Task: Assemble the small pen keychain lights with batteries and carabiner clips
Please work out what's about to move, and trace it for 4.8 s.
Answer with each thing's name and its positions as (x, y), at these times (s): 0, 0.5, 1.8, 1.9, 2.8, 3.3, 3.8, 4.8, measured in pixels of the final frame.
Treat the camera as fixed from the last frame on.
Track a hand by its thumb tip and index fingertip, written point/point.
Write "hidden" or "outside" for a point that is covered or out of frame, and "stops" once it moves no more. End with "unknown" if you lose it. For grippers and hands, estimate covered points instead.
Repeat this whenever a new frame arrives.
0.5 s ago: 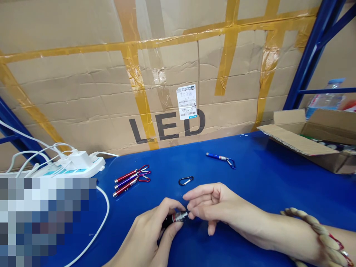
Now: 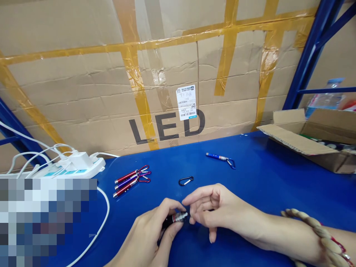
black pen light: (174, 218) (174, 218) (174, 218) (174, 218) (174, 218) (174, 218) (169, 213) (170, 211)
left hand: (179, 219)/(186, 217) (180, 219)/(186, 217) (178, 219)/(186, 216) (178, 219)/(186, 215) (178, 219)/(185, 216) (179, 219)/(186, 216) (174, 212)/(181, 208) (173, 209)/(182, 206)
right hand: (195, 223)/(180, 206) (194, 220)/(179, 205) (199, 222)/(179, 208) (199, 223)/(179, 208) (199, 223)/(179, 208) (198, 222)/(179, 207) (191, 195)/(181, 188) (186, 201)/(180, 190)

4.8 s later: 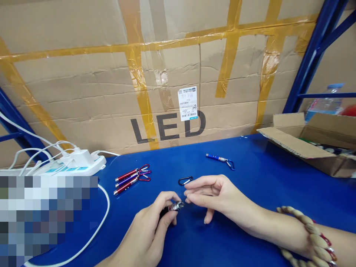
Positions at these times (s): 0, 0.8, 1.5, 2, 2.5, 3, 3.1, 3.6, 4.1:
black pen light: (170, 208) (180, 221) (181, 221) (185, 228) (185, 227) (182, 223) (182, 222) (182, 225) (182, 217)
left hand: (173, 207)/(182, 204) (179, 224)/(190, 226) (180, 225)/(192, 219) (185, 231)/(199, 228) (179, 229)/(197, 213) (182, 223)/(195, 216) (182, 223)/(195, 220) (184, 225)/(187, 239) (177, 221)/(188, 215)
right hand: (186, 199)/(180, 189) (198, 218)/(187, 224) (191, 218)/(189, 226) (193, 223)/(194, 231) (179, 225)/(195, 233) (182, 227)/(198, 232) (182, 225)/(197, 234) (192, 219)/(200, 239) (178, 207)/(196, 231)

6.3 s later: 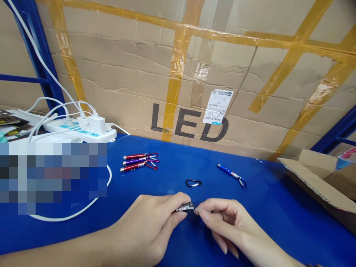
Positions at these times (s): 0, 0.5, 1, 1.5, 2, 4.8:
black pen light: (184, 208) (184, 208) (185, 209) (184, 208) (184, 208) (185, 215)
left hand: (182, 211)/(188, 219) (183, 211)/(190, 219) (183, 212)/(189, 220) (182, 212)/(189, 220) (183, 212)/(188, 220) (184, 222)/(189, 215)
right hand: (196, 209)/(192, 219) (198, 207)/(188, 204) (196, 209)/(190, 208) stops

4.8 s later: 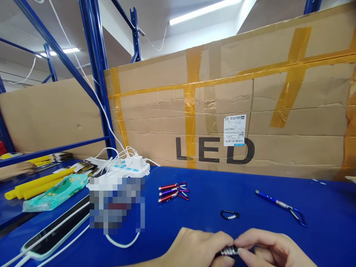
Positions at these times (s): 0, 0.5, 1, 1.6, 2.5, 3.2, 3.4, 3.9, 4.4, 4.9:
black pen light: (227, 251) (228, 254) (231, 254) (231, 250) outside (230, 247) (234, 253) outside outside outside
left hand: (228, 260)/(232, 252) (227, 265)/(232, 253) (232, 260)/(237, 257) (225, 251)/(233, 262) outside (231, 252)/(243, 255) (234, 256)/outside outside (231, 266)/outside outside

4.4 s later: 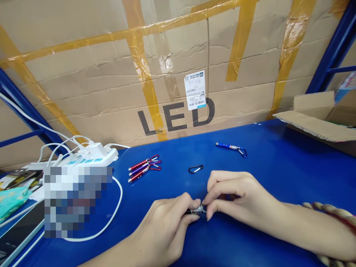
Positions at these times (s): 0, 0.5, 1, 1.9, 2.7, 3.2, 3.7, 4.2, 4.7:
black pen light: (195, 211) (197, 211) (187, 197) (172, 187) (172, 188) (173, 191) (177, 196) (180, 188) (191, 198)
black carabiner clip: (196, 169) (196, 169) (196, 169) (193, 169) (194, 193) (195, 202) (195, 203) (199, 178) (194, 186)
left hand: (192, 210)/(197, 216) (194, 212)/(203, 215) (188, 200)/(199, 196) (183, 181)/(187, 190) (186, 187)/(179, 195) (188, 191)/(181, 199) (191, 194)/(181, 204) (189, 188)/(186, 206) (194, 199)/(195, 220)
right hand: (201, 207)/(206, 213) (194, 205)/(214, 217) (198, 204)/(201, 201) (205, 176)/(195, 169) (198, 195)/(189, 192) (199, 206)/(193, 206) (196, 207)/(193, 209) (205, 185)/(192, 179) (204, 192)/(187, 181)

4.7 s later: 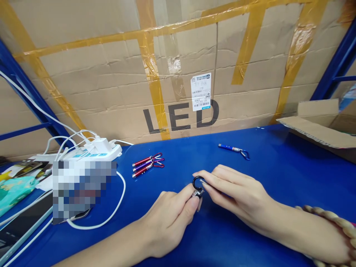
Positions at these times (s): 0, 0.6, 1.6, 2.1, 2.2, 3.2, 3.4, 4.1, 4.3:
black pen light: (196, 194) (192, 186) (196, 193) (193, 191) (192, 195) (206, 186) (206, 185) stops
black carabiner clip: (199, 182) (197, 177) (218, 195) (219, 191) (219, 195) (224, 187) (224, 186) stops
left hand: (199, 194)/(198, 215) (195, 186)/(194, 205) (195, 195)/(197, 192) (192, 192)/(192, 195) (194, 196)/(194, 200) (178, 170)/(189, 171) (175, 168)/(188, 171) stops
right hand: (209, 188)/(193, 177) (205, 183)/(192, 174) (194, 192)/(200, 204) (195, 188)/(197, 204) (195, 190)/(200, 210) (194, 187)/(195, 195) (196, 185)/(193, 191) (198, 180)/(193, 184) (197, 182)/(195, 187)

